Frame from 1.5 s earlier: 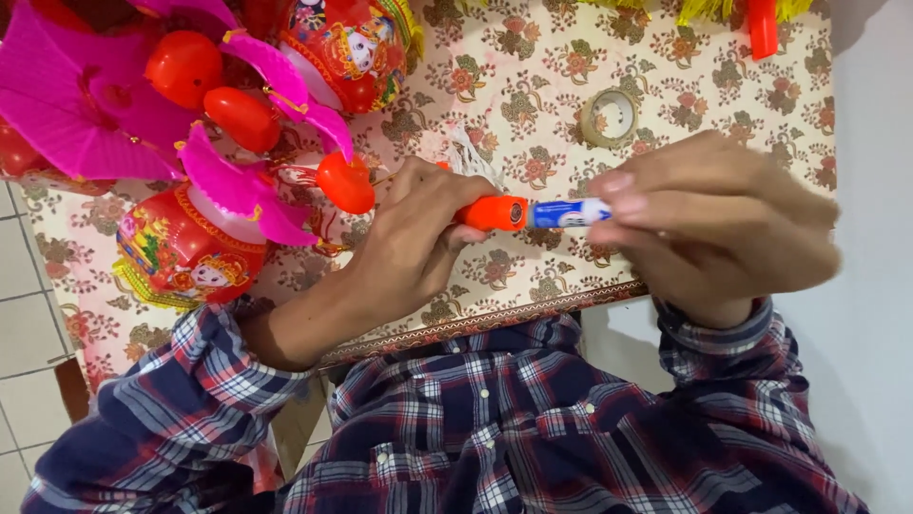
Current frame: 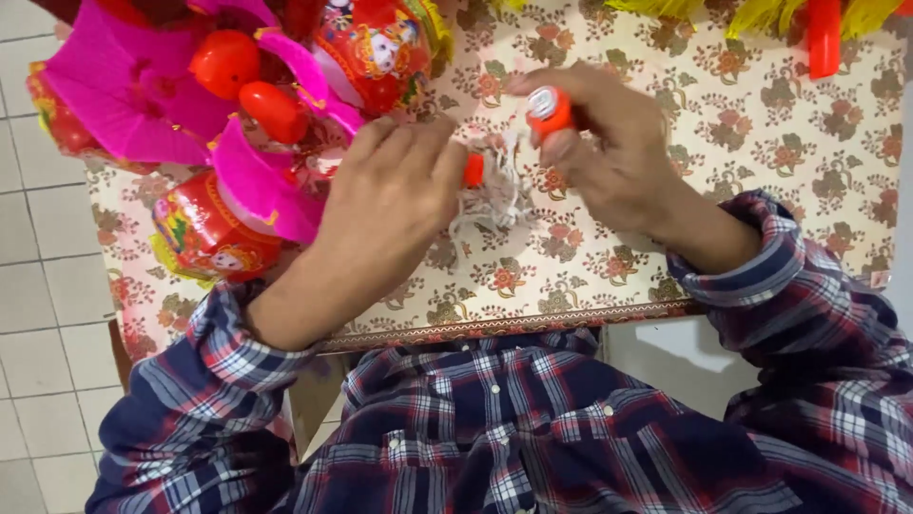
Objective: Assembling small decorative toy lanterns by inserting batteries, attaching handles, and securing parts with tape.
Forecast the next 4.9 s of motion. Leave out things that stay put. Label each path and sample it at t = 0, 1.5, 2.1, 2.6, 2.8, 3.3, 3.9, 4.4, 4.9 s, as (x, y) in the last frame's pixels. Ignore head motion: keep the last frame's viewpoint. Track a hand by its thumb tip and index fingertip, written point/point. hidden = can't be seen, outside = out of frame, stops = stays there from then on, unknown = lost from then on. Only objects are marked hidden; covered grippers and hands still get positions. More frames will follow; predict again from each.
orange handle tube: (551, 117) (528, 170) (525, 181) (528, 185) (532, 187) (525, 179) (526, 180) (525, 176) (527, 168)
left hand: (438, 162)/(446, 157) (473, 177)/(455, 151) (463, 167)/(464, 161) (455, 164)/(469, 164) (454, 164)/(469, 164) (459, 159)/(464, 158) (457, 163)/(467, 159) (457, 161)/(465, 158) (452, 162)/(460, 152)
right hand: (552, 139)/(514, 91) (484, 183)/(503, 161) (493, 187)/(492, 161) (494, 201)/(492, 151) (489, 206)/(509, 168) (488, 201)/(488, 150) (483, 214)/(496, 156) (488, 199)/(495, 153) (493, 181)/(497, 154)

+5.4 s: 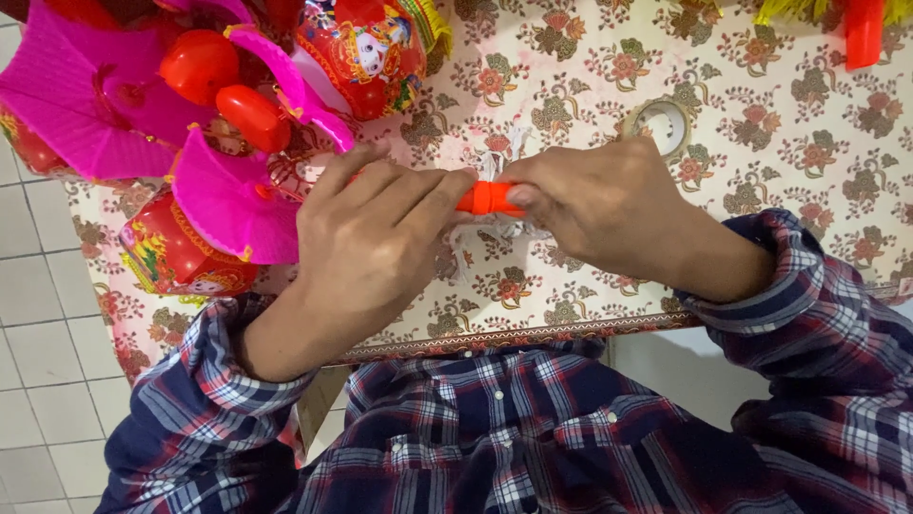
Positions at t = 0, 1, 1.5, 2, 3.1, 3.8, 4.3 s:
red toy lantern with pink roof: (205, 228) (205, 228) (205, 228) (205, 228) (244, 292) (414, 256) (413, 258)
orange handle tube: (521, 198) (522, 178) (531, 190) (526, 217) (534, 197) (566, 144) (562, 164)
orange handle cap: (475, 198) (458, 183) (465, 191) (476, 225) (486, 152) (550, 76) (548, 105)
left hand: (461, 189)/(466, 171) (449, 181)/(447, 162) (478, 198)/(457, 170) (457, 208)/(472, 200) (198, 336)/(219, 272) (346, 272)/(379, 196) (346, 277)/(386, 206)
right hand: (506, 208)/(502, 182) (484, 198)/(507, 160) (487, 221)/(507, 168) (514, 207)/(545, 246) (552, 193)/(512, 189) (578, 156)/(528, 126) (589, 168)/(534, 169)

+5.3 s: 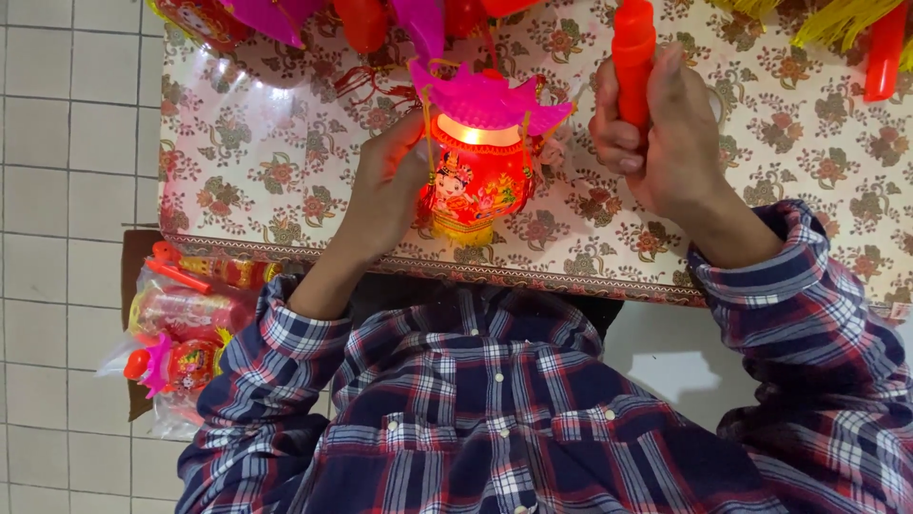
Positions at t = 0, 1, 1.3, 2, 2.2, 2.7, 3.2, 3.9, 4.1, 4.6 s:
red toy lantern with pink roof: (478, 157) (425, 148) (294, 128) (278, 121) stops
orange handle tube: (633, 71) (607, 87) (593, 107) (564, 139) (569, 148) (574, 120) (584, 115) (574, 128) stops
orange handle cap: (633, 17) (593, 39) (551, 98) (521, 135) (525, 127) (537, 106) (546, 102) (541, 111) (527, 106) (536, 110)
left hand: (428, 135)/(467, 99) (403, 148)/(414, 110) (329, 175)/(286, 70) (434, 196)/(431, 174) (553, 177)/(534, 109) (552, 121)/(521, 109) (559, 104)/(535, 77) (527, 98)/(535, 88) (521, 98)/(552, 84) (526, 96)/(541, 86)
right hand: (671, 58)/(607, 100) (621, 91)/(580, 115) (590, 103)/(580, 124) (566, 128)/(548, 130) (553, 137)/(545, 144) (553, 128)/(577, 99) (561, 126)/(581, 102) (550, 137)/(570, 110) (561, 128)/(565, 105) (548, 134)/(563, 106)

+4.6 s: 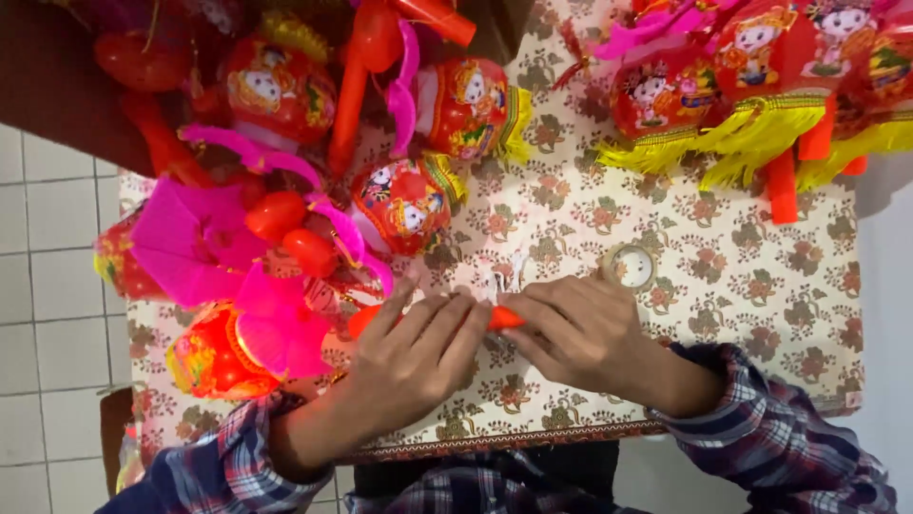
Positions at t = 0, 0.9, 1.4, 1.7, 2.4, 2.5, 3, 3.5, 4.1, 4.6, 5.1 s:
orange handle tube: (516, 318) (521, 325) (515, 324) (506, 324) (559, 302) (584, 290) (701, 239) (704, 233) (711, 242) (692, 247) (722, 235)
blue and white AA battery: hidden hidden hidden hidden (561, 346) (592, 332) (618, 308) (637, 291) stops
blue and white AA battery: hidden hidden hidden hidden hidden hidden hidden hidden hidden (631, 258) (633, 278)
left hand: (470, 322)/(482, 304) (496, 321)/(489, 304) (488, 329)/(476, 305) (478, 324)/(467, 307) (488, 328)/(485, 302) (491, 334)/(485, 305) (496, 342)/(483, 311) (498, 339)/(484, 308) (494, 335)/(482, 305) (489, 327)/(484, 306) (489, 325)/(485, 305)
right hand: (499, 326)/(507, 302) (504, 333)/(500, 294) (496, 346)/(498, 305) (496, 336)/(495, 307) (543, 320)/(517, 276) (562, 303)/(542, 267) (637, 266)/(620, 246) (636, 269)/(625, 227) (672, 253)/(669, 252) (627, 270)/(644, 267) (651, 263)/(671, 256)

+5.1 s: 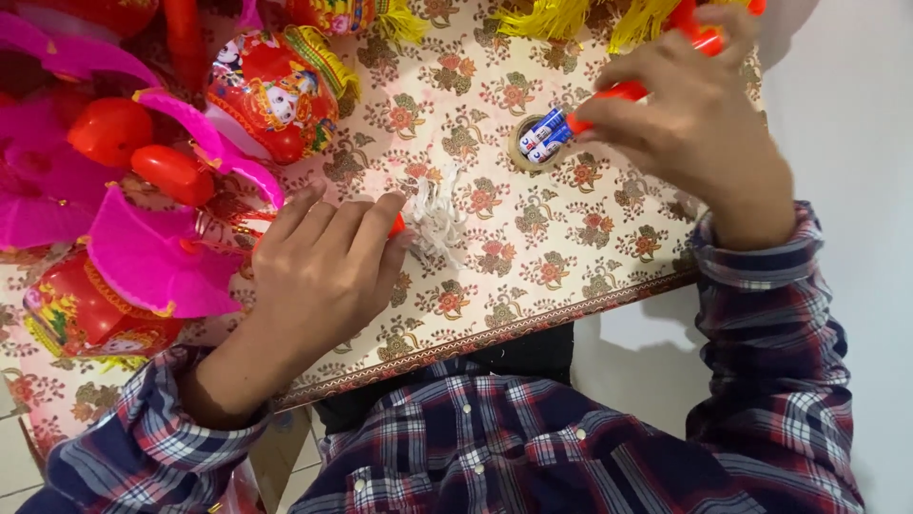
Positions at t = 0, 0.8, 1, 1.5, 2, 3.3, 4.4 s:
orange handle tube: (635, 86) (447, 192) (447, 197) (441, 217) (454, 196) (475, 192) (465, 176)
blue and white AA battery: (551, 143) (566, 132) stops
left hand: (406, 219)/(398, 198) (424, 236)/(388, 193) (422, 236)/(392, 196) (414, 224)/(404, 206) (417, 217)/(392, 199) (419, 215)/(389, 193) (395, 196)/(374, 202)
right hand: (572, 135)/(589, 120) (413, 224)/(418, 189) (423, 211)/(420, 195) (425, 235)/(426, 202) (443, 215)/(454, 182) (498, 180)/(494, 174) (521, 137)/(512, 152)

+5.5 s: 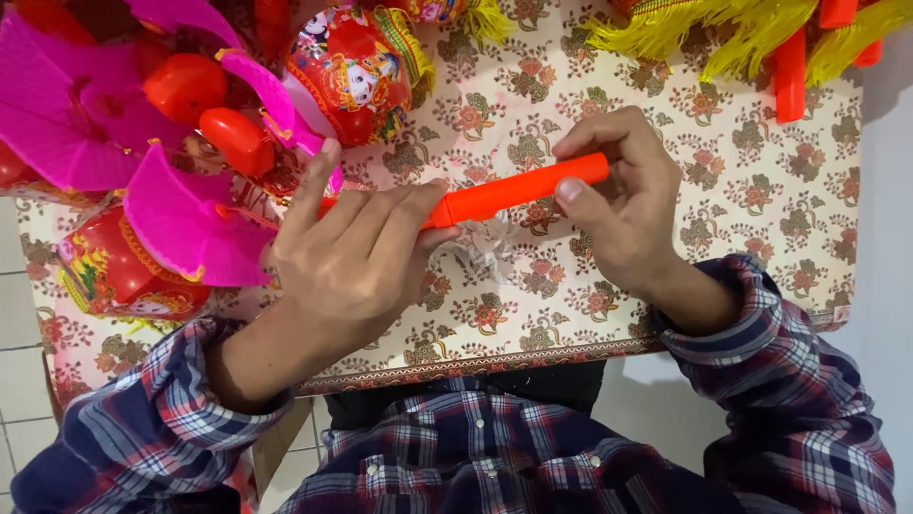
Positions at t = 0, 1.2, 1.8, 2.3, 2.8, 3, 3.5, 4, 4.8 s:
red toy lantern with pink roof: (154, 246) (154, 246) (154, 246) (228, 316) (393, 280) (410, 285) (439, 275) (444, 281) (432, 302)
orange handle tube: (528, 187) (510, 206) (496, 160) (515, 117) (479, 49) stops
orange handle cap: (439, 213) (450, 235) (419, 168) (427, 125) (461, 125) stops
white frayed rag: (485, 243) (485, 243) (485, 243) (485, 243) (485, 243) (497, 263) (533, 328) (508, 444) (463, 339)
left hand: (465, 223)/(435, 195) (436, 196)/(439, 202) (240, 304)/(95, 197) (182, 342)/(186, 283) (329, 275)/(361, 261) (348, 280)/(397, 232) (366, 291)/(368, 212) (389, 290)/(383, 211) (382, 302)/(393, 204)
right hand: (565, 173)/(564, 149) (546, 161)/(555, 223) (544, 176)/(544, 209) (608, 132)/(552, 183) (513, 206)/(486, 194) (479, 259)/(478, 243) (513, 317)/(528, 282) (491, 409)/(498, 351) (460, 340)/(462, 310)

